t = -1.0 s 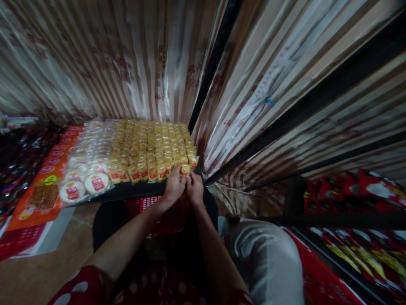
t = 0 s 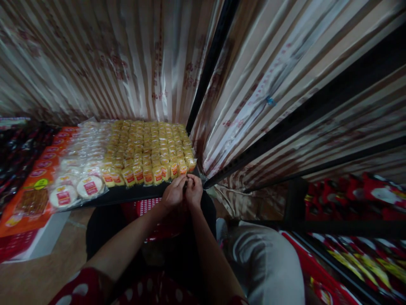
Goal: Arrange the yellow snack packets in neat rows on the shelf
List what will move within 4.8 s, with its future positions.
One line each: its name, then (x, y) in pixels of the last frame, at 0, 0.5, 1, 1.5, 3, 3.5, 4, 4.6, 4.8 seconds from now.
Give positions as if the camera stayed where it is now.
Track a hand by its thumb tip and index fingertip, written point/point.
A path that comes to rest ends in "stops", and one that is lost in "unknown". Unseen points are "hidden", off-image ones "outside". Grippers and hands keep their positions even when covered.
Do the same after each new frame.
left hand: (181, 188)/(188, 179) (181, 188)/(186, 179) (183, 189)/(187, 180) (183, 188)/(186, 178) (162, 216)/(162, 218) unknown
right hand: (192, 179)/(188, 176) (192, 175)/(193, 167) stops

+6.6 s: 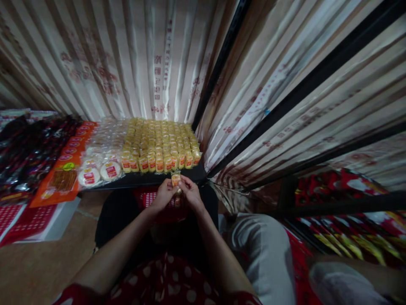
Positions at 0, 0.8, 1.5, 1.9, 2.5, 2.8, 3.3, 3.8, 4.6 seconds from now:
yellow snack packet with red label: (176, 180) (183, 166) (182, 164) stops
left hand: (179, 186)/(176, 185) (184, 172)/(180, 167) (182, 175)/(182, 167) (181, 177)/(184, 168) (179, 177)/(183, 168) (182, 174)/(186, 167) stops
right hand: (179, 183)/(178, 176) (190, 173)/(187, 169) (188, 173)/(184, 168) (196, 170)/(196, 163) (191, 161)/(203, 154) (191, 160)/(204, 154) (190, 160)/(202, 154) (195, 161)/(201, 154) (197, 161)/(204, 156)

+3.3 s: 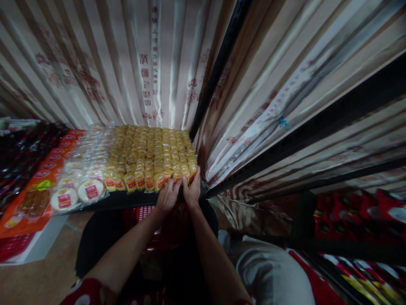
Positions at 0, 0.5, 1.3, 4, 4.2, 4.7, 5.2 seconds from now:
left hand: (177, 188)/(181, 180) (175, 188)/(181, 180) (176, 191)/(181, 183) (154, 219)/(158, 218) (156, 222)/(158, 220) (149, 223)/(149, 214) (142, 217)/(146, 210)
right hand: (185, 177)/(199, 168) (191, 178)/(199, 168) (193, 178)/(202, 171) (158, 218)/(157, 221) (156, 223)/(154, 222) (161, 218)/(153, 225) (163, 217)/(165, 208)

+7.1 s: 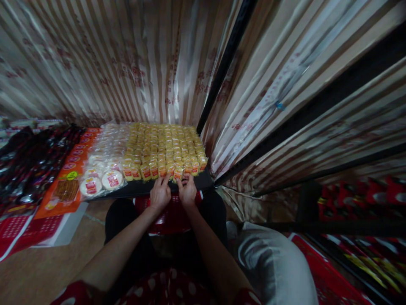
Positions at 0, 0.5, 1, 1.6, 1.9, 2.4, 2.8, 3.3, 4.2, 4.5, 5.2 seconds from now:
left hand: (167, 186)/(170, 174) (166, 188)/(170, 175) (165, 189)/(171, 178) (177, 189)/(182, 177) (178, 188)/(185, 176) (177, 188)/(182, 179) (179, 188)/(181, 179) (177, 187)/(181, 176) (177, 190)/(184, 179) (187, 189)/(194, 182) (190, 187)/(194, 179)
right hand: (179, 179)/(182, 176) (180, 177)/(181, 178) (181, 175)/(182, 178) (195, 178)/(200, 172) (192, 175)/(200, 167) (184, 179)/(183, 171) (182, 177)/(180, 168) (192, 175)/(194, 168) (198, 180)/(195, 172) (202, 174)/(208, 165) (197, 170)/(207, 162)

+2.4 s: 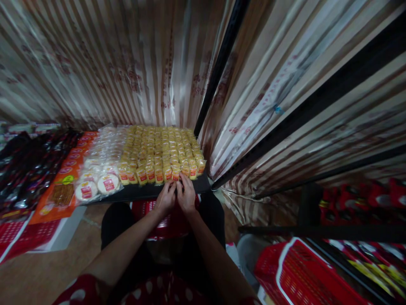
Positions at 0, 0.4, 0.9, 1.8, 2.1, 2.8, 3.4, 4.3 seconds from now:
left hand: (173, 192)/(178, 182) (175, 192)/(178, 182) (173, 190)/(177, 179) (173, 193)/(181, 182) (184, 192)/(190, 185) (187, 190)/(191, 182) (182, 194)/(186, 189) (175, 200)/(181, 187)
right hand: (179, 183)/(178, 174) (178, 180)/(176, 171) (187, 179)/(190, 171) (194, 184)/(191, 175) (198, 177)/(204, 168) (194, 173)/(203, 165) (193, 173)/(205, 165) (196, 176)/(207, 168)

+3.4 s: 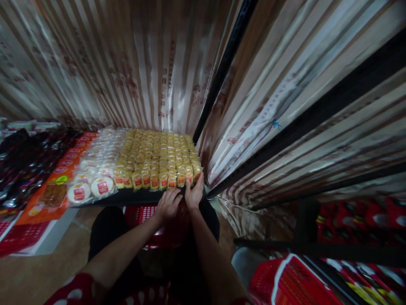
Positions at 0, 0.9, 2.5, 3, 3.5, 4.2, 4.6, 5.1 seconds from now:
yellow snack packet with red label: hidden (183, 229) hidden hidden hidden (160, 218) (154, 217) (156, 221)
left hand: (177, 201)/(182, 196) (170, 207)/(177, 194) unknown

